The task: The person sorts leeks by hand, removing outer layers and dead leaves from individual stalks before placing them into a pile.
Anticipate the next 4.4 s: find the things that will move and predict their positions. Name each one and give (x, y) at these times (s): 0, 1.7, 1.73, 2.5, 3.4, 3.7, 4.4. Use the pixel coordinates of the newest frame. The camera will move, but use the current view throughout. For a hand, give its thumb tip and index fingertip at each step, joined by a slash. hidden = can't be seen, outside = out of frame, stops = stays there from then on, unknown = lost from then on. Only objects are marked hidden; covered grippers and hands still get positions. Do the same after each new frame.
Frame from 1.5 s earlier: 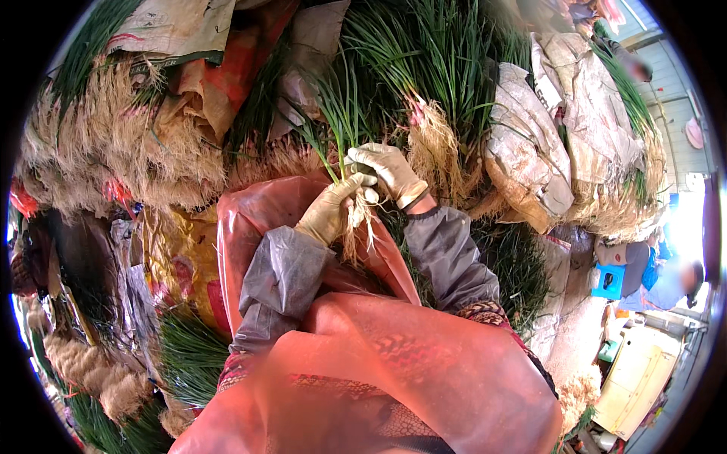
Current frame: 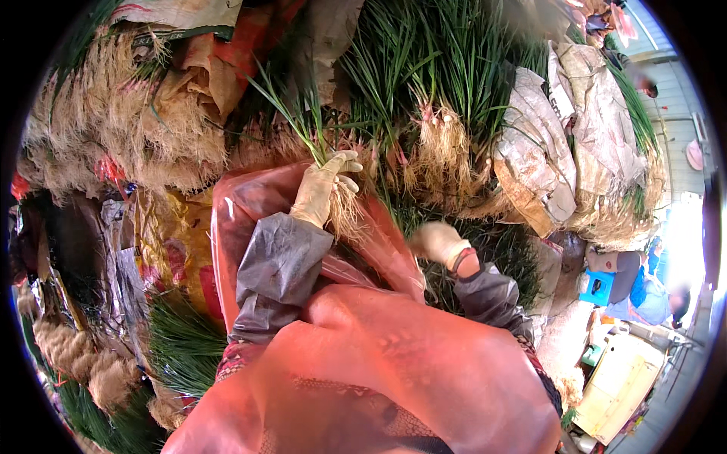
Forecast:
bunch of leeks with roots: (325, 162) (335, 166) (335, 166) (338, 169) (343, 162) (353, 175) (351, 188)
thin green leek leaf: hidden (388, 121) (392, 119) (452, 200) hidden hidden hidden
single leek stalk: hidden hidden hidden hidden (371, 145) (378, 154) (378, 171)
left hand: (342, 155)/(354, 156) (358, 159)/(369, 163) (358, 161)/(370, 166) (360, 171)/(366, 174) (360, 160)/(365, 165) (379, 176)/(383, 181) (379, 195)/(386, 201)
right hand: (408, 220)/(413, 219) (375, 142)/(374, 147) (377, 139)/(376, 145) (427, 253)/(433, 247) (368, 168)/(374, 170) (375, 144)/(372, 148) (384, 157)/(389, 110)

